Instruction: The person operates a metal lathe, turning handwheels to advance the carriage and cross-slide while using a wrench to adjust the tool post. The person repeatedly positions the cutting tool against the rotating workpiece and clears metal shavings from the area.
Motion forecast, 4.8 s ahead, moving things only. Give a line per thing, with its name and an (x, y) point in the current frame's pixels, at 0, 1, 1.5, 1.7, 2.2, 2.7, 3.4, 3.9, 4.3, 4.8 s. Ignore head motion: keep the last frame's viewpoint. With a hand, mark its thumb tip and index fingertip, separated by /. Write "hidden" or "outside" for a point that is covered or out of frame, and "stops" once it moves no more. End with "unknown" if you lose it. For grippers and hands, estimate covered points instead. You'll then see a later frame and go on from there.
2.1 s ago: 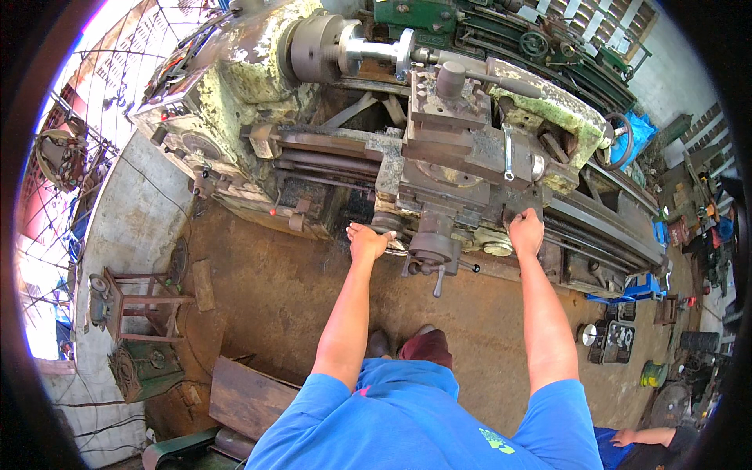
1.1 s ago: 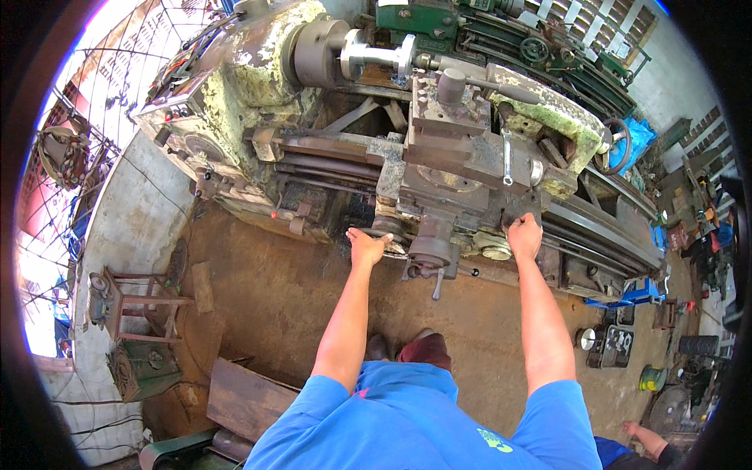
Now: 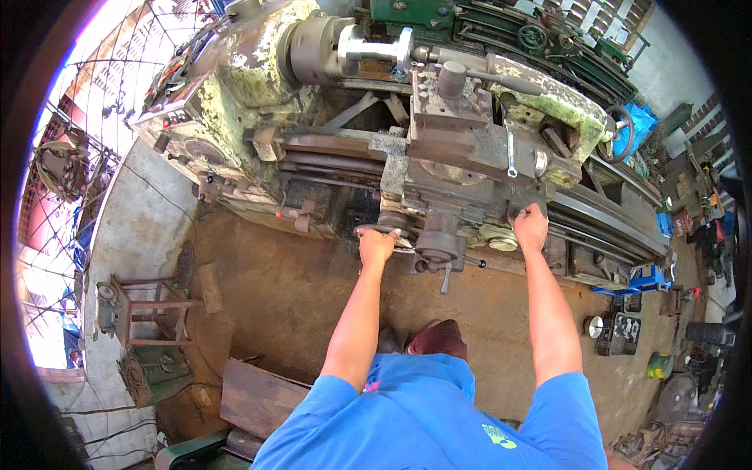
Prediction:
left hand: (399, 233)/(353, 232) (380, 231)/(360, 240) (382, 229)/(353, 243) (384, 230)/(354, 242) (383, 229)/(354, 241) (380, 228)/(365, 238) (378, 229)/(354, 242) (374, 224)/(366, 237) (391, 228)/(356, 243) (388, 232)/(354, 245)
right hand: (524, 211)/(527, 213) (491, 271)/(490, 269) (469, 278)/(479, 269) (470, 284)/(478, 273) (466, 289)/(473, 282) (464, 294)/(467, 291) (459, 299)/(460, 297) (461, 297)/(460, 295) (477, 276)/(472, 278) (488, 265)/(480, 267)

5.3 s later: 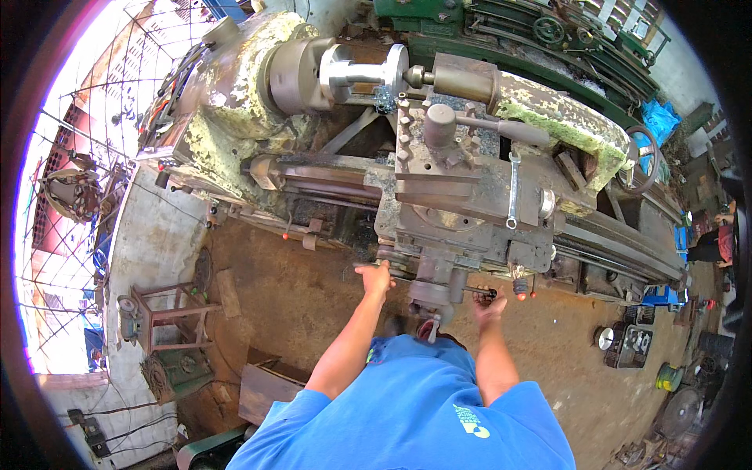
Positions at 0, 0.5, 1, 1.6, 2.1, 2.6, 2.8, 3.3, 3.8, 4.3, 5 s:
silver combination wrench: (513, 190) (513, 190) (513, 190) (513, 190) (513, 190) (513, 190) (513, 190) (513, 190) (513, 190) (532, 197) (405, 88)
large carriage handwheel: (385, 271) (385, 272) (384, 271) (385, 272) (385, 271) (385, 270) (385, 272) (396, 279) (396, 277) (406, 278) (406, 273)
left hand: (387, 261)/(355, 272) (385, 260)/(369, 268) (384, 261)/(358, 271) (385, 261)/(363, 270) (382, 260)/(366, 268) (388, 278)/(384, 275) (422, 298)/(425, 296) (384, 292)/(382, 290) (432, 300)/(429, 300) (429, 295)/(423, 299) (378, 254)/(385, 265)
right hand: (501, 289)/(492, 288) (549, 273)/(548, 274) (517, 255)/(518, 258) (520, 255)/(520, 259) (520, 255)/(520, 257) (519, 256)/(519, 258) (519, 256)/(519, 259) (523, 261)/(524, 262) (535, 243)/(542, 244) (548, 223)/(550, 220) (433, 73)/(433, 74)

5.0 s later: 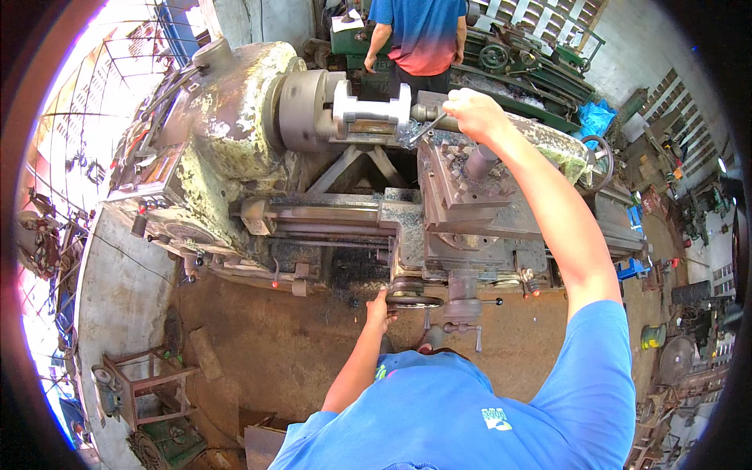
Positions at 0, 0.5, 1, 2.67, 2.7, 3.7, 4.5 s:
silver combination wrench: (431, 126) (452, 97) (403, 219) (408, 160) (408, 163) (408, 183) (525, 215)
right hand: (453, 113)/(452, 113) (483, 92)/(480, 92) (409, 230)/(403, 233) (406, 179)/(399, 182) (405, 176)/(398, 180) (403, 194)/(398, 195) (527, 232)/(521, 238)

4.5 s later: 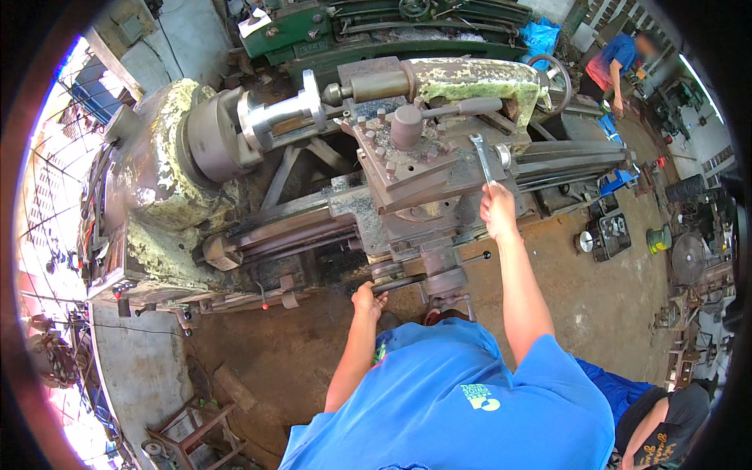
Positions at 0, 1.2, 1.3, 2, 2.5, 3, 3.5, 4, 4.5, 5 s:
silver combination wrench: (483, 163) (469, 152) stops
left hand: (371, 282)/(376, 283) (418, 296)/(424, 296) (398, 301)/(406, 304) (373, 305)/(371, 305) (372, 286)/(369, 293) (367, 290)/(367, 297) (361, 291)/(363, 297) (361, 291)/(362, 296) (361, 291)/(362, 296) (372, 287)/(354, 302)
right hand: (491, 180)/(486, 188) (457, 283)/(464, 272) (452, 287)/(457, 274) (442, 293)/(450, 280) (435, 295)/(450, 269) (435, 296)/(446, 269) (435, 295)/(444, 270) (452, 287)/(439, 269) (451, 291)/(444, 270) (473, 262)/(475, 258)

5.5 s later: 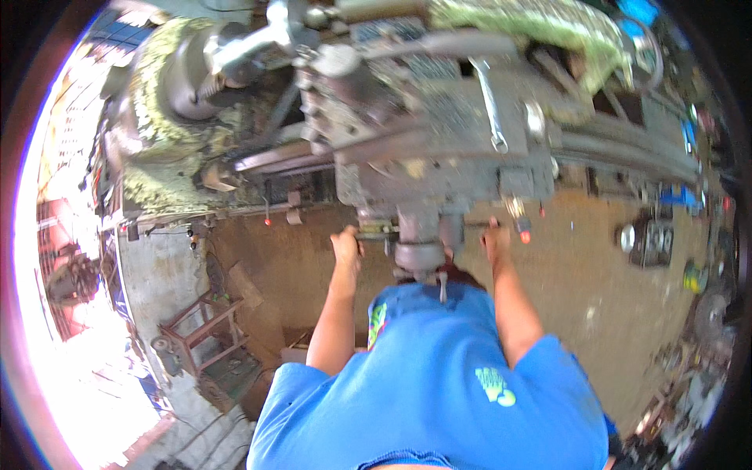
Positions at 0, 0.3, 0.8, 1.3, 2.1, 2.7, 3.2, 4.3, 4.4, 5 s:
large carriage handwheel: (371, 234) (371, 235) (374, 236) (370, 253) (370, 253) (370, 253) (368, 246) stops
left hand: (354, 228)/(350, 233) (348, 228)/(343, 232) (349, 220)/(334, 228) (358, 294)/(356, 290) (389, 315)/(388, 315) (338, 256)/(329, 253) (372, 225)/(338, 223) (381, 224)/(337, 226) (378, 223)/(335, 224) (378, 322)/(376, 324)
right hand: (489, 219)/(484, 231) (483, 216)/(481, 225) (481, 214)/(485, 212) (557, 200)/(556, 201) (498, 156)/(507, 147) (475, 192)/(478, 182) (487, 185)/(496, 187) (512, 175)/(518, 176) (511, 175)/(518, 177) (500, 181)/(504, 179)

